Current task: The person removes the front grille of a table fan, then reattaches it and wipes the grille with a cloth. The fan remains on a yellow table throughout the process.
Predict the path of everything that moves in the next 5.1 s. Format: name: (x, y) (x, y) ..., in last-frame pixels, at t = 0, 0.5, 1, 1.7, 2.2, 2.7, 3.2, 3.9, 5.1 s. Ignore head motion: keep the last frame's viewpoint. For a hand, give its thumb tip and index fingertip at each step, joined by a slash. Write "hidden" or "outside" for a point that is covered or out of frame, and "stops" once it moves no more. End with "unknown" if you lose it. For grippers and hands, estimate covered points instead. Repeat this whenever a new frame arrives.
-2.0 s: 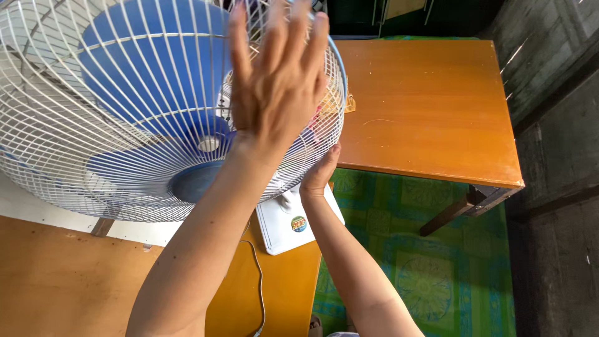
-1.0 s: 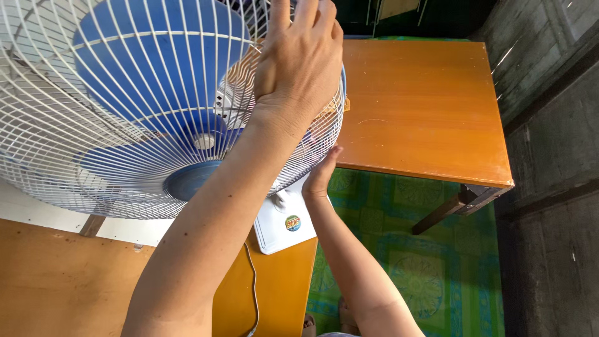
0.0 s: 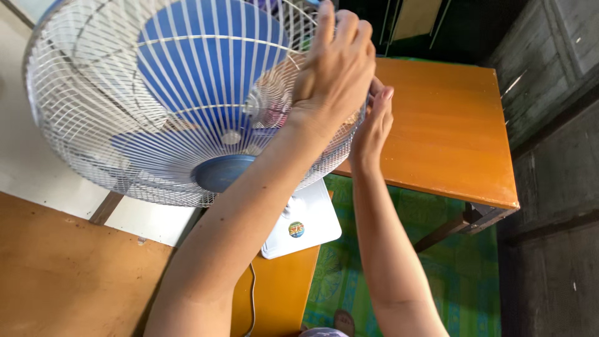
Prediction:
white table fan with blue blades and wire grille: (215, 124) (221, 134) (226, 131) (229, 130) (227, 129) (229, 131) (219, 134) (215, 138) (220, 149)
left hand: (363, 54)/(344, 39) (381, 61)/(369, 45) outside outside/(184, 2) outside/(181, 1) outside/(197, 6) outside/(196, 12) (84, 59)/(83, 45) (58, 154)/(63, 124)
right hand: (390, 95)/(365, 78) (382, 90)/(368, 85) (396, 89)/(369, 86) (397, 90)/(372, 85) (397, 93)/(370, 82) (347, 69)/(362, 26) (297, 18)/outside (342, 29)/(344, 8) (360, 42)/(345, 38)

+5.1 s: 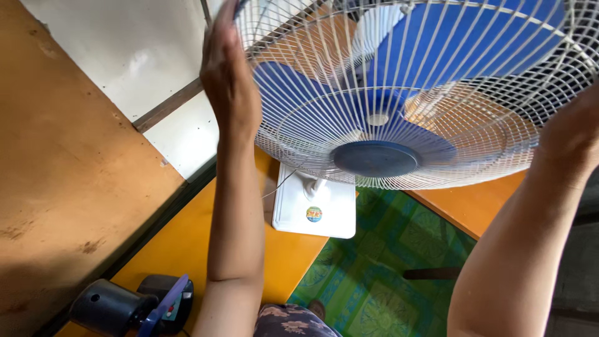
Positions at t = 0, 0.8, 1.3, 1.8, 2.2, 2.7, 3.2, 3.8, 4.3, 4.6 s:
white table fan with blue blades and wire grille: (384, 110) (384, 102) (384, 104) (384, 102) (376, 103) (371, 104) (368, 102) (363, 100) (381, 93) (373, 93)
left hand: (231, 41)/(235, 11) (208, 89)/(223, 69) (221, 80)/(232, 72) (228, 101)/(238, 87) (244, 112)/(247, 102) (257, 136)/(259, 123) (268, 138)/(281, 126) (304, 147)/(322, 138) (425, 205)/(439, 218) (586, 95)/outside
right hand: outside/(560, 56) outside/(549, 59) outside/(552, 58) outside/(551, 58) outside/(548, 63) outside/(552, 66) outside/(559, 51) outside/(593, 12) outside/(584, 29) (587, 86)/(568, 65)

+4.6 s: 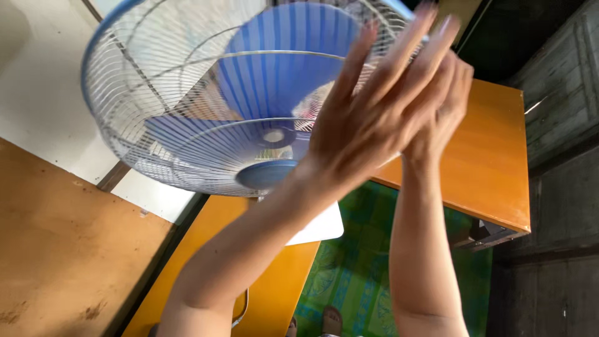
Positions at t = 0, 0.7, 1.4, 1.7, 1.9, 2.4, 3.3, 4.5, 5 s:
white table fan with blue blades and wire grille: (270, 122) (275, 103) (301, 110) (306, 112) (306, 111) (295, 112) (285, 125) (296, 110) (301, 125)
left hand: (425, 88)/(449, 51) (420, 45)/(423, 24) (414, 43)/(429, 24) (417, 36)/(432, 16) (417, 36)/(431, 18) (406, 41)/(418, 25) (131, 188)/(111, 169) (152, 173)/(161, 157) (135, 171)/(132, 140)
right hand: (432, 77)/(428, 57) (429, 123)/(400, 102) (386, 160)/(373, 144) (370, 151)/(365, 146) (368, 151)/(364, 146) (336, 160)/(319, 149) (348, 163)/(329, 148) (364, 151)/(345, 133) (419, 152)/(405, 123)

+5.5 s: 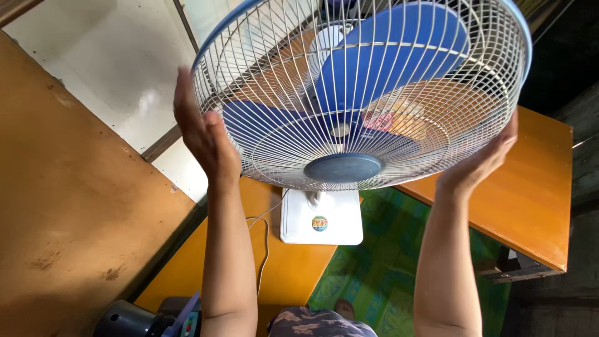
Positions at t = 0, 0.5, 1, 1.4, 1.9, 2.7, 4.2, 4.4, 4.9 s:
white table fan with blue blades and wire grille: (348, 117) (358, 117) (344, 117) (339, 109) (338, 106) (346, 113) (311, 118) stops
red checked cloth: (379, 121) (379, 121) (379, 121) (379, 121) (379, 121) (379, 121) (379, 121) (369, 121) (423, 184)
left hand: (209, 120)/(184, 77) (241, 86)/(208, 41) outside outside outside (368, 57)/outside (366, 193)/(366, 188) (354, 195)/(355, 187) (358, 220)/(366, 204)
right hand: (506, 145)/(508, 106) (542, 105)/(527, 77) outside outside outside (500, 85)/(528, 21) (388, 119)/(378, 118) (396, 122)/(385, 119) (455, 177)/(435, 157)

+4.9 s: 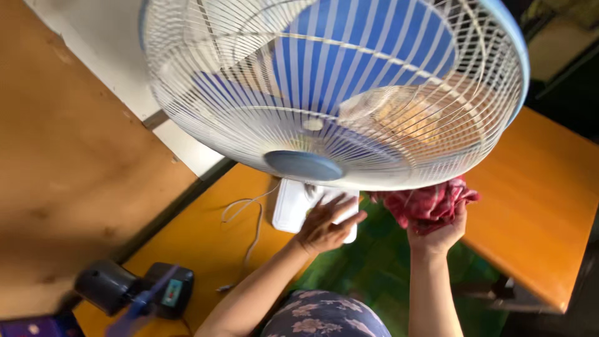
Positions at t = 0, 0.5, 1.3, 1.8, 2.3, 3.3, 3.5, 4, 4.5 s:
white table fan with blue blades and wire grille: (320, 110) (320, 110) (364, 110) (355, 114) (342, 105) (342, 102) (349, 104) (352, 105) (385, 131)
red checked cloth: (426, 201) (328, 219) (345, 194) (324, 207) (379, 238) (538, 178) (460, 203) (447, 203) outside
left hand: (352, 224)/(363, 210) (304, 211)/(307, 194) (344, 177)/(354, 172) (406, 200)/(419, 192) (369, 220)/(379, 208) (501, 123)/(515, 100) (500, 125)/(517, 101) (495, 123)/(517, 99) (420, 124)/(417, 65)
right hand: (462, 200)/(445, 175) (411, 219)/(423, 211) (506, 119)/(586, 61) (479, 125)/(557, 72) (348, 233)/(381, 215) (506, 149)/(514, 128) (484, 169)/(484, 152) (469, 172)/(463, 152) (461, 135)/(501, 103)

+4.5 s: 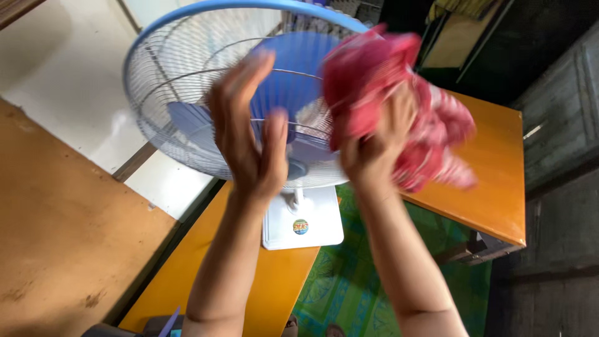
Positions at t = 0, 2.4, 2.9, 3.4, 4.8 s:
white table fan with blue blades and wire grille: (267, 120) (293, 124) (296, 121) (308, 125) (292, 121)
red checked cloth: (398, 103) (186, 139) (162, 154) (179, 153) (279, 216)
left hand: (289, 107)/(272, 64) (149, 65)/(152, 69) (147, 110)/(152, 100) (124, 107)/(127, 91) (271, 193)/(280, 186)
right hand: (348, 111)/(366, 78) (435, 57)/(416, 55) (434, 58)/(414, 54) (448, 47)/(419, 61) (311, 227)/(327, 197)

